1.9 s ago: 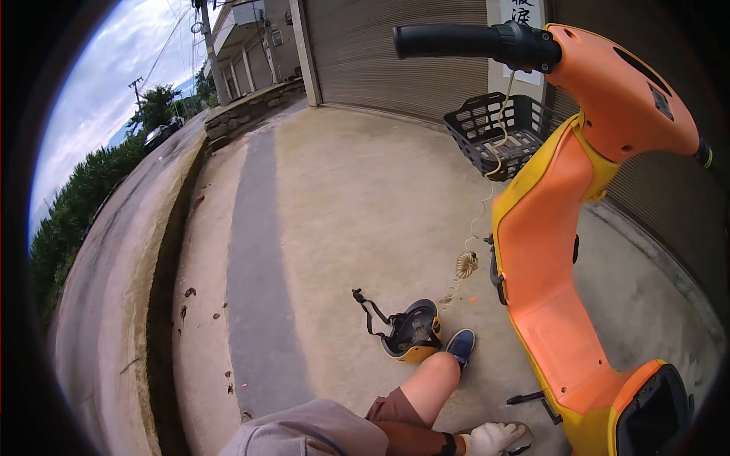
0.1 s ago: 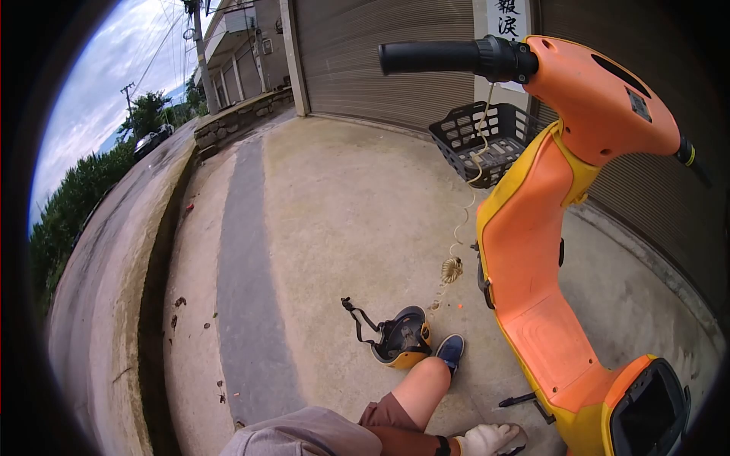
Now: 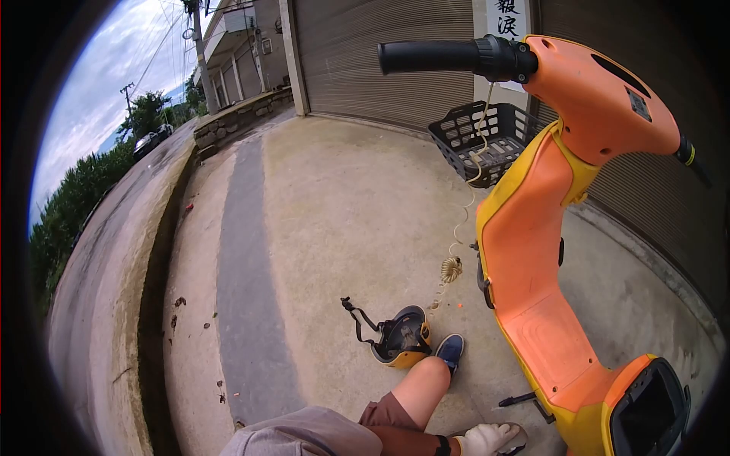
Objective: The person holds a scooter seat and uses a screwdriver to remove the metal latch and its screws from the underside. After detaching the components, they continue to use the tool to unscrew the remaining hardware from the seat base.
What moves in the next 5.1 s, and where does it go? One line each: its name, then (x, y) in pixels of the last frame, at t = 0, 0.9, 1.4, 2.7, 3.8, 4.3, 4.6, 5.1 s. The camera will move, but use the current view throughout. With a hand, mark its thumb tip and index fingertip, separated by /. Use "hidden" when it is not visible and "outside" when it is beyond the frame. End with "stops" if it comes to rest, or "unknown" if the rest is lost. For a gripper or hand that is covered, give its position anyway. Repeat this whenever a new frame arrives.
gray scooter seat with metal latch: (510, 439) (510, 440) (510, 440) (508, 442) outside stops
right hand: outside (499, 452)/(487, 452) (498, 453)/(489, 452) (493, 442)/(488, 438) (498, 449)/(496, 448) stops

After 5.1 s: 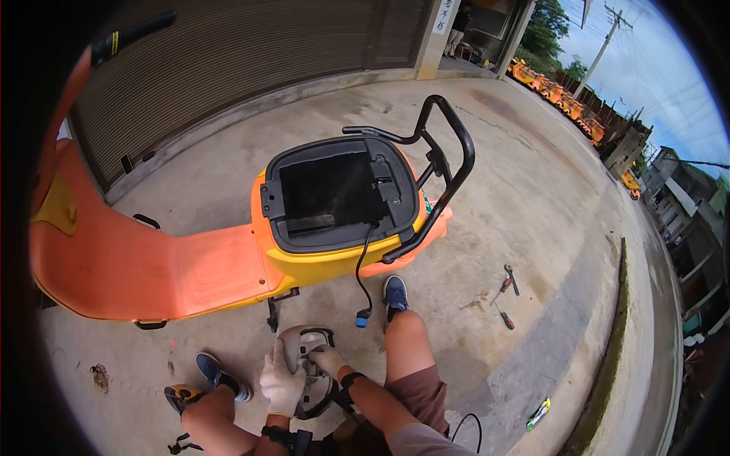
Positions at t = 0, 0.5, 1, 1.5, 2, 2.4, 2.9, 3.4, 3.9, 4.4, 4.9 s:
gray scooter seat with metal latch: (309, 370) (307, 370) (308, 370) (303, 371) (301, 374) (305, 372) (301, 368) (297, 367) stops
metal socket wrench: hidden hidden hidden hidden hidden hidden hidden (311, 349) (306, 345) (299, 327) (329, 356)
left hand: (297, 367)/(276, 340) (299, 369)/(276, 341) (299, 368)/(276, 342) (302, 365)/(278, 339) (301, 363)/(274, 340) (295, 360)/(276, 341) (281, 356)/(275, 339) (298, 361)/(284, 343) (303, 360)/(290, 343) (302, 363)/(291, 351) (289, 356)/(273, 340)
right hand: (309, 352)/(309, 357) (310, 350)/(309, 356) (311, 355)/(315, 353) (300, 325)/(306, 318) (284, 354)/(285, 347) (286, 361)/(285, 356) (311, 316)/(309, 328) (322, 297)/(318, 312) (321, 296)/(316, 310) (286, 326)/(282, 336) (327, 355)/(330, 356)

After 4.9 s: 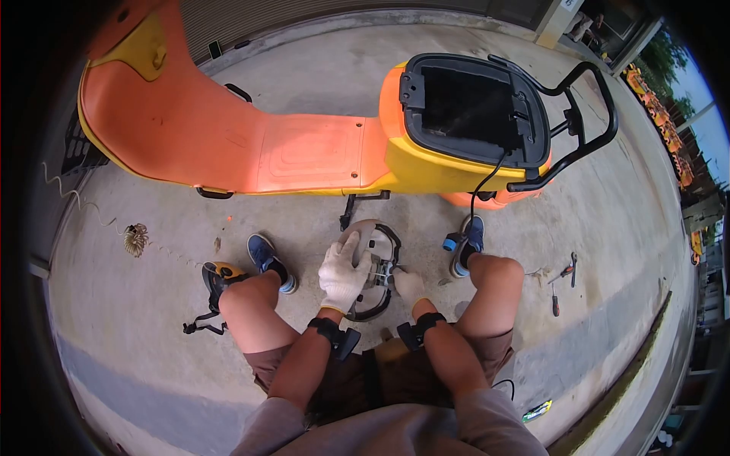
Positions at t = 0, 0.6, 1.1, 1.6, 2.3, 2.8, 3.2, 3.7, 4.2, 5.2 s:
metal socket wrench: (396, 271) hidden hidden hidden hidden hidden hidden hidden (364, 294) (381, 326)
left hand: (367, 256)/(355, 234) (366, 253)/(353, 233) (366, 251)/(354, 231) (367, 251)/(354, 231) (367, 251)/(353, 231) (367, 250)/(355, 229) (366, 247)/(355, 225) (365, 247)/(351, 228) (367, 243)/(354, 226) (366, 238)/(354, 222)
right hand: (395, 269)/(396, 272) (377, 290)/(373, 292) (369, 289)/(367, 295) (368, 291)/(368, 301) (367, 283)/(361, 290) (368, 284)/(363, 286) (360, 284)/(362, 281) (356, 291)/(361, 295) (363, 291)/(369, 299) (388, 326)/(390, 312)

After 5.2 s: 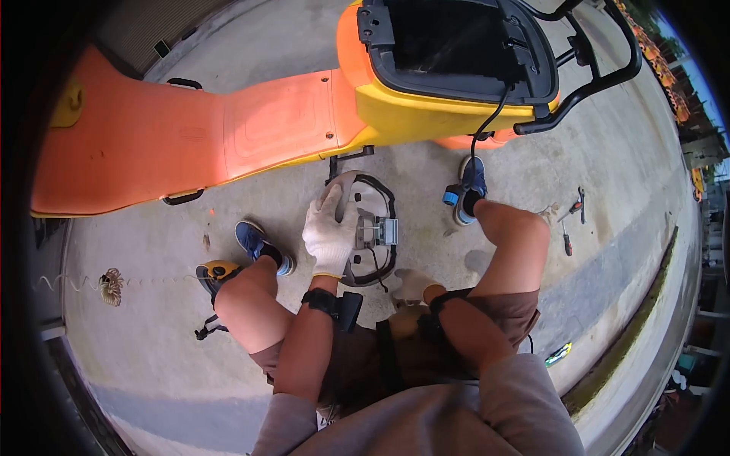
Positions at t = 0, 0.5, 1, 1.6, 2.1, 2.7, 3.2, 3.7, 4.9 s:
metal socket wrench: (389, 295) (381, 272) (386, 264) (384, 213) (384, 221) (382, 233) (391, 223) hidden (390, 241)
left hand: (353, 207)/(337, 191) (356, 212)/(340, 195) (356, 215)/(340, 196) (357, 217)/(341, 199) (356, 217)/(341, 198) (354, 217)/(337, 197) (355, 218)/(338, 199) (369, 219)/(352, 201) (360, 221)/(343, 201)
right hand: (396, 294)/(396, 278) (384, 285)/(387, 280) (390, 271)/(392, 267) (380, 209)/(381, 206) (378, 220)/(377, 218) (383, 229)/(373, 227) (384, 230)/(387, 228) (369, 244)/(370, 262) (384, 238)/(387, 240)

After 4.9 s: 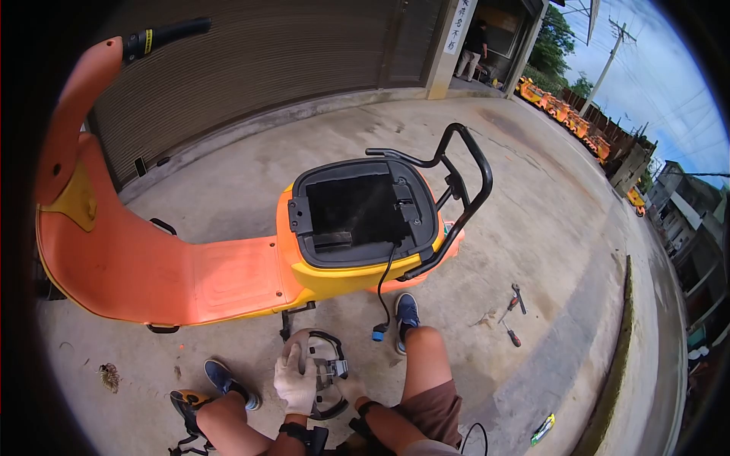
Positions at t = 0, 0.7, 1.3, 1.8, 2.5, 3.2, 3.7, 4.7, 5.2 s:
right hand: (334, 374)/(338, 376) (320, 381)/(323, 394) (321, 384)/(324, 385) stops

